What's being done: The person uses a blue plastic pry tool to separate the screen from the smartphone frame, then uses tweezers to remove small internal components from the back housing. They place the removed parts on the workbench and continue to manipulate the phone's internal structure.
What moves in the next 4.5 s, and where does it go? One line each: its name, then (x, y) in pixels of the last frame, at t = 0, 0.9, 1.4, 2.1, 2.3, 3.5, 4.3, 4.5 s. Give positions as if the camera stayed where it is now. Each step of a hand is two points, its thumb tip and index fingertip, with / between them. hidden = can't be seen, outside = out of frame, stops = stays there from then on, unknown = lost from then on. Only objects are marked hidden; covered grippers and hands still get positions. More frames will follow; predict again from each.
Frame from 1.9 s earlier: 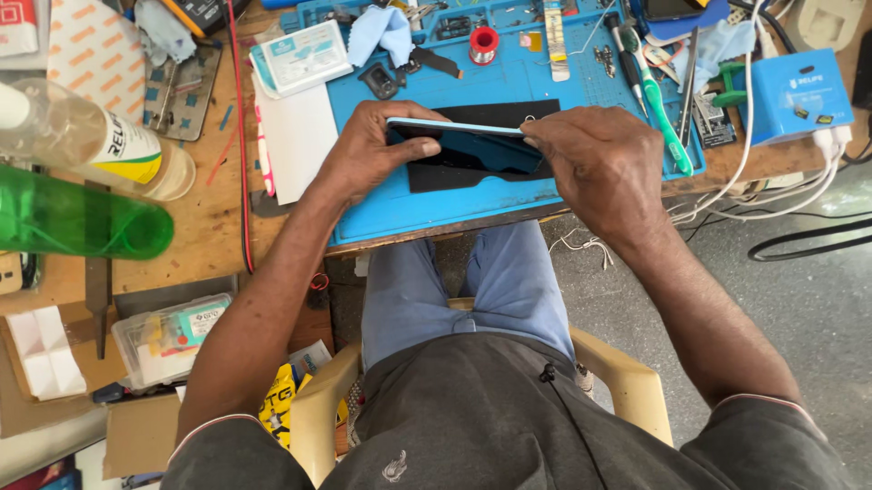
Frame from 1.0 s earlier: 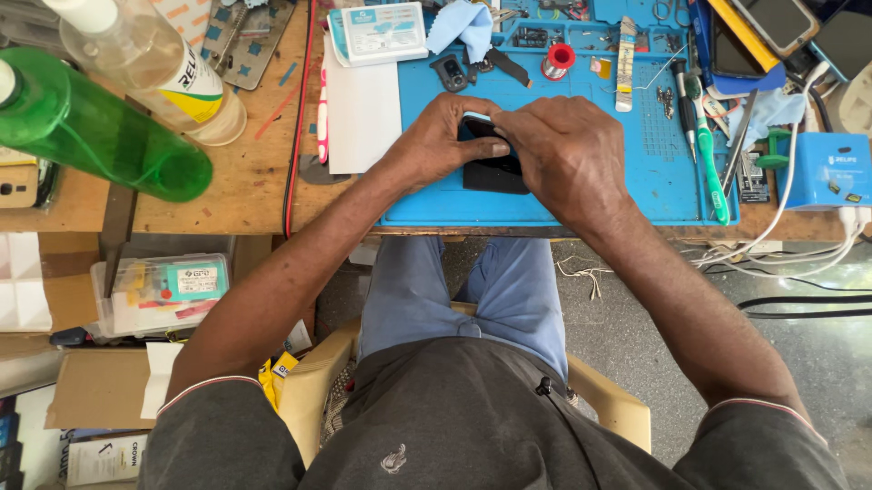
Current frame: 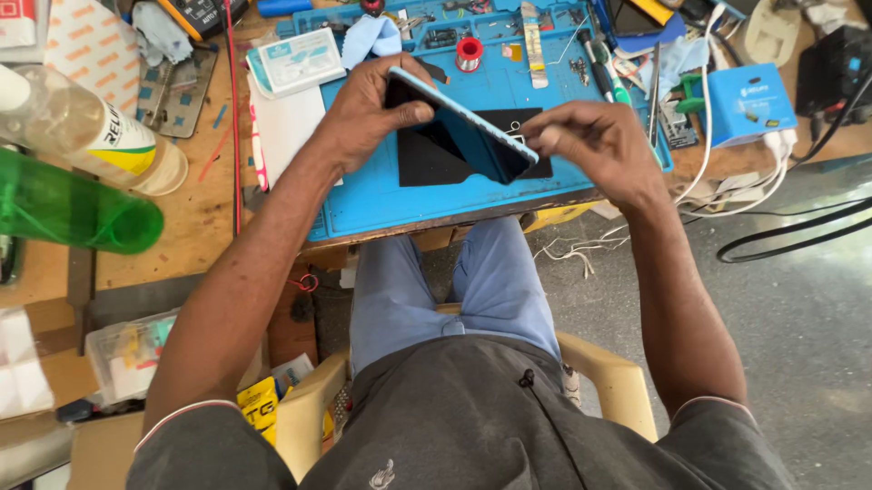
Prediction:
light blue smartphone: (461, 125) (451, 120) (443, 79) (424, 91) (422, 91) (432, 93) (457, 77) (462, 92)
left hand: (433, 116)/(427, 95) (428, 105)/(426, 87) (446, 56)/outside (448, 121)/(365, 39) (448, 125)/(364, 35) (466, 141)/(376, 27) (466, 151)/(453, 10) (463, 163)/(464, 28)
right hand: (552, 136)/(540, 123) (527, 146)/(497, 109) (496, 144)/(485, 86) (481, 161)/(467, 107) (478, 163)/(465, 109) (487, 168)/(472, 123) (512, 68)/(507, 8) (505, 72)/(503, 18)

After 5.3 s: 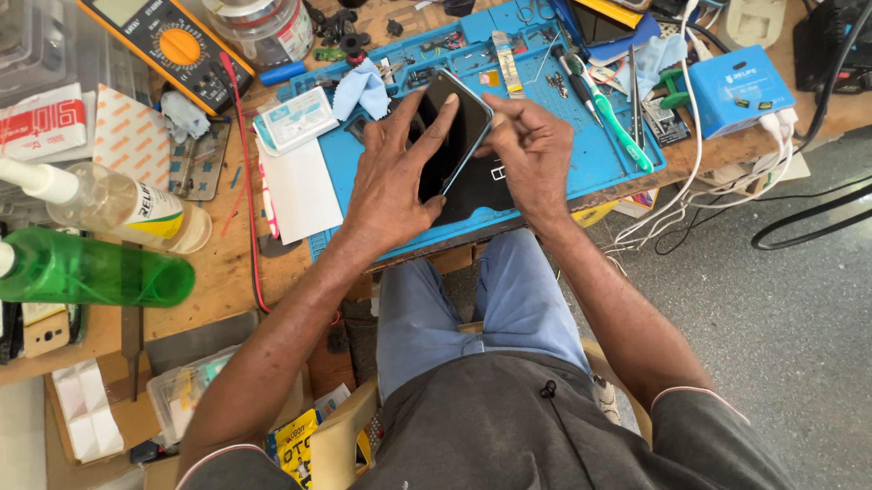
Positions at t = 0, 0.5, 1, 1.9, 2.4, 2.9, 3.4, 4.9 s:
light blue smartphone: (447, 139) (433, 176) (432, 186) (424, 192) (419, 192) (414, 139) (428, 127) (446, 129)
blue plastic pry pick: hidden (558, 142) (493, 172) (473, 188) (473, 183) (471, 126) (440, 105) (469, 115)
left hand: (439, 207)/(459, 101) (406, 224)/(431, 145) (407, 229)/(431, 168) (398, 237)/(426, 180) (399, 237)/(421, 175) (449, 184)/(365, 84) (470, 166)/(373, 63) (491, 142)/(420, 79)
right hand: (492, 122)/(481, 107) (558, 152)/(559, 130) (510, 178)/(502, 162) (484, 187)/(482, 178) (490, 182)/(489, 170) (486, 130)/(487, 117) (456, 110)/(464, 85) (479, 120)/(491, 111)

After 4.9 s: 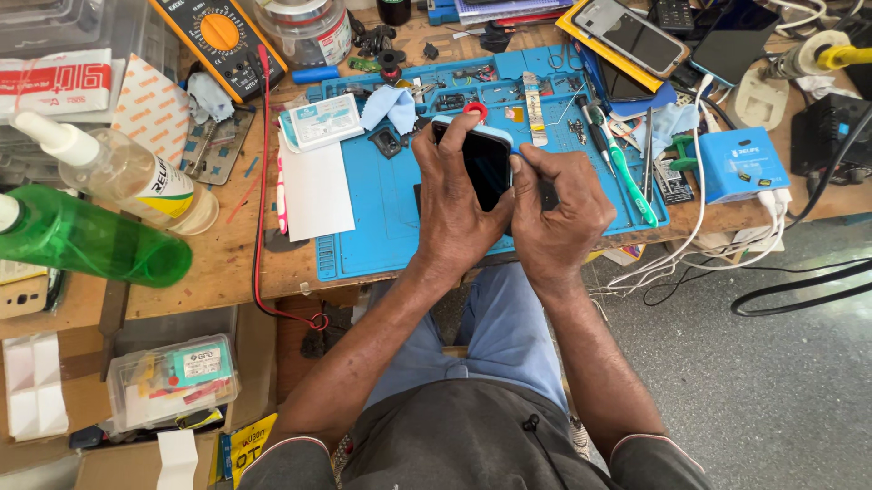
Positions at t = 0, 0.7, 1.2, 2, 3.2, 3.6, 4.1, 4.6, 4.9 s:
light blue smartphone: (482, 161) (502, 164) (506, 177) (502, 171) (505, 168) (507, 169) (468, 159) (447, 144) (444, 150)
blue plastic pry pick: (515, 154) hidden hidden (549, 166) (546, 152) (529, 147) (544, 167) (555, 180) (555, 180)
left hand: (520, 180)/(468, 112) (518, 193)/(495, 117) (522, 205)/(510, 133) (519, 203)/(503, 125) (517, 203)/(506, 123) (517, 204)/(505, 127) (474, 179)/(430, 70) (457, 180)/(421, 103) (448, 187)/(418, 111)
right hand: (515, 158)/(529, 152) (534, 156)/(545, 150) (548, 146)/(555, 141) (546, 169)/(558, 170) (545, 155)/(559, 150) (535, 151)/(546, 146) (560, 164)/(561, 150) (467, 217)/(473, 174) (462, 223)/(465, 175)

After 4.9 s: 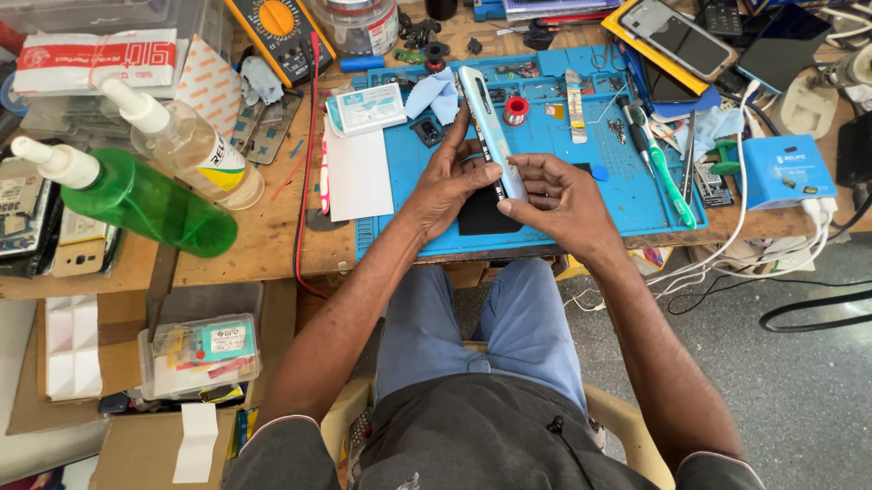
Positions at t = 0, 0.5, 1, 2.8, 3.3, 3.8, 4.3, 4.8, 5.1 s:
light blue smartphone: (492, 137) (487, 140) (484, 157) (465, 158) stops
blue plastic pry pick: (599, 173) (599, 173) hidden hidden hidden hidden (520, 143) (512, 144) hidden
left hand: (494, 174)/(466, 101) (490, 176)/(467, 96) (442, 163)/(484, 126) (431, 177)/(456, 127) (433, 173)/(458, 124) (433, 149)/(461, 125) (439, 152)/(461, 132) stops
right hand: (505, 209)/(509, 164) (502, 212)/(508, 165) (600, 170)/(606, 142) unknown

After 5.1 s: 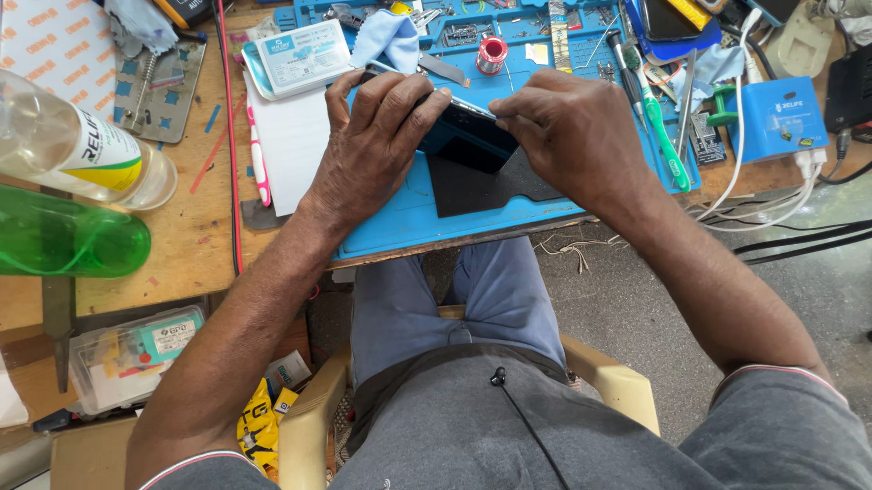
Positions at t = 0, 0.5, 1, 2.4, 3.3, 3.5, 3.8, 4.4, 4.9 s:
light blue smartphone: (451, 122) (453, 121) (451, 121) (452, 120) (450, 159) stops
blue plastic pry pick: hidden hidden hidden (519, 132) (519, 164) (520, 164) (514, 165) (505, 166) (534, 148)
left hand: (412, 125)/(445, 93) (410, 122)/(442, 87) (410, 121)/(439, 88) (402, 131)/(438, 75) (423, 204)/(415, 133) (422, 206)/(416, 135) (422, 207)/(419, 136) (421, 207)/(419, 138) (435, 211)/(417, 146)
right hand: (502, 120)/(501, 109) (508, 104)/(504, 87) (497, 108)/(495, 92) (527, 129)/(530, 117) (524, 161)/(521, 151) (526, 161)/(522, 146) (519, 165)/(514, 156) (513, 158)/(507, 156) (532, 155)/(524, 150)

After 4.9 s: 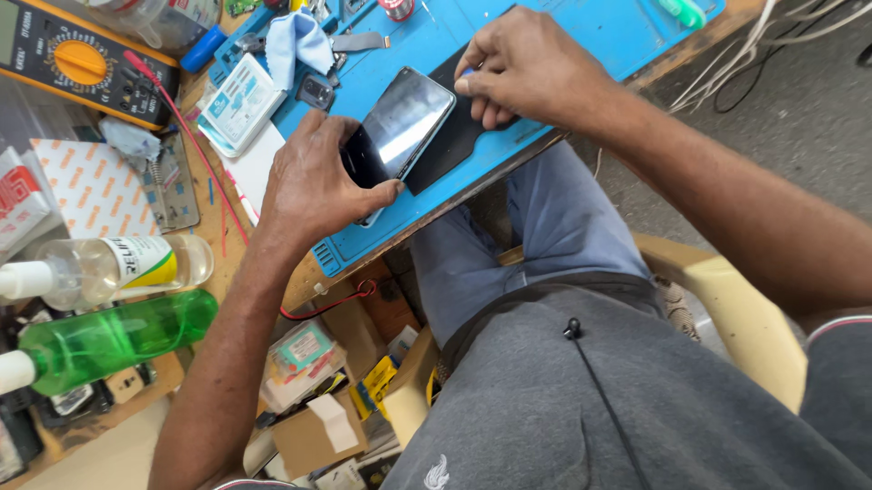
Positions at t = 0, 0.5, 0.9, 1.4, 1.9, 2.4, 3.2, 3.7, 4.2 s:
light blue smartphone: (392, 136) (408, 141) (407, 141) (401, 149) (396, 159) (382, 126) (386, 126) (382, 129) (380, 120)
blue plastic pry pick: (466, 75) (471, 97) (465, 98) (456, 102) (461, 76) (489, 56) (458, 76) (477, 51) hidden
left hand: (394, 190)/(353, 134) (422, 192)/(362, 134) (422, 192)/(364, 139) (427, 193)/(365, 152) (415, 200)/(357, 151) (356, 159)/(359, 91) (362, 148)/(369, 92) (359, 156)/(363, 101) (362, 147)/(372, 97)
right hand: (464, 85)/(459, 81) (471, 95)/(468, 76) (464, 91)/(465, 83) (452, 90)/(452, 84) (459, 68)/(453, 46) (493, 63)/(481, 40) (464, 81)/(456, 61) (476, 62)/(468, 51) (471, 70)/(448, 60)

